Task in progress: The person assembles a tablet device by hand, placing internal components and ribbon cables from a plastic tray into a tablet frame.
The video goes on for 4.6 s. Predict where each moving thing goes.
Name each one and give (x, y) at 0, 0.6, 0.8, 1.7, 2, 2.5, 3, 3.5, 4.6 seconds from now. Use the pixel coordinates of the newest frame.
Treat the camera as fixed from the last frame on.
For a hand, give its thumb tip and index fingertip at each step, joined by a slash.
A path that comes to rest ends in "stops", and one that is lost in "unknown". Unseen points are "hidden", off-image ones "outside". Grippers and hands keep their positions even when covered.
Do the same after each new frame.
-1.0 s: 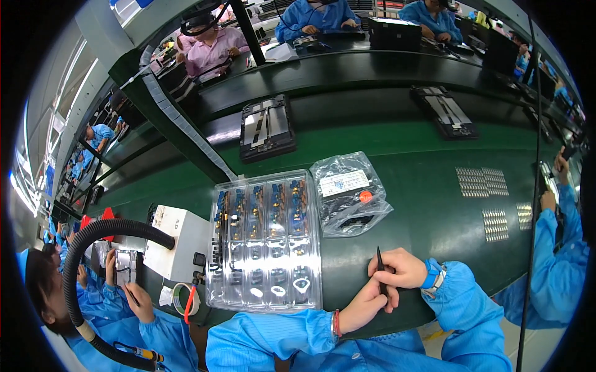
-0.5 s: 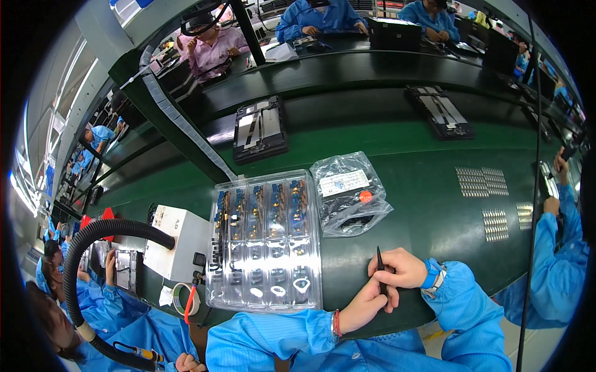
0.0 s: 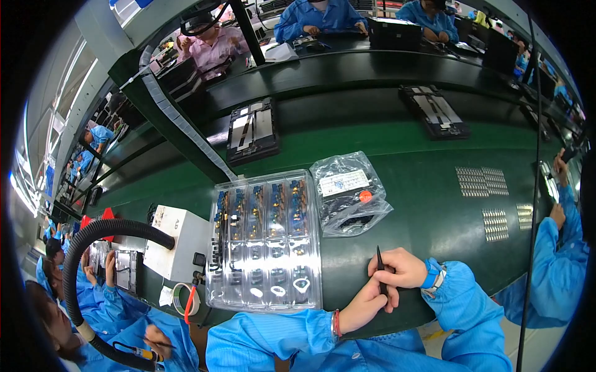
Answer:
black tweezers: (382, 272) (389, 256) (396, 247) (382, 256) (384, 261) hidden hidden hidden hidden
black tablet frame with silver panels: (434, 112) (434, 112) (434, 112) (434, 112) (434, 112) (434, 112) (392, 108) (385, 97) (410, 264)
left hand: (385, 298)/(396, 278) (385, 282)/(397, 288) (386, 283)/(397, 296) (385, 284)/(396, 298) (384, 283)/(395, 298) (387, 285)/(396, 300) (392, 292)/(400, 307) (391, 295)/(398, 310) (385, 334)/(396, 333)
right hand: (375, 275)/(373, 272) (385, 257)/(375, 262) (404, 230)/(386, 242) (397, 242)/(390, 224) (373, 272)/(367, 259) (398, 218)/(404, 215) (418, 142)/(408, 124) (406, 125)/(404, 108) (415, 290)/(417, 283)

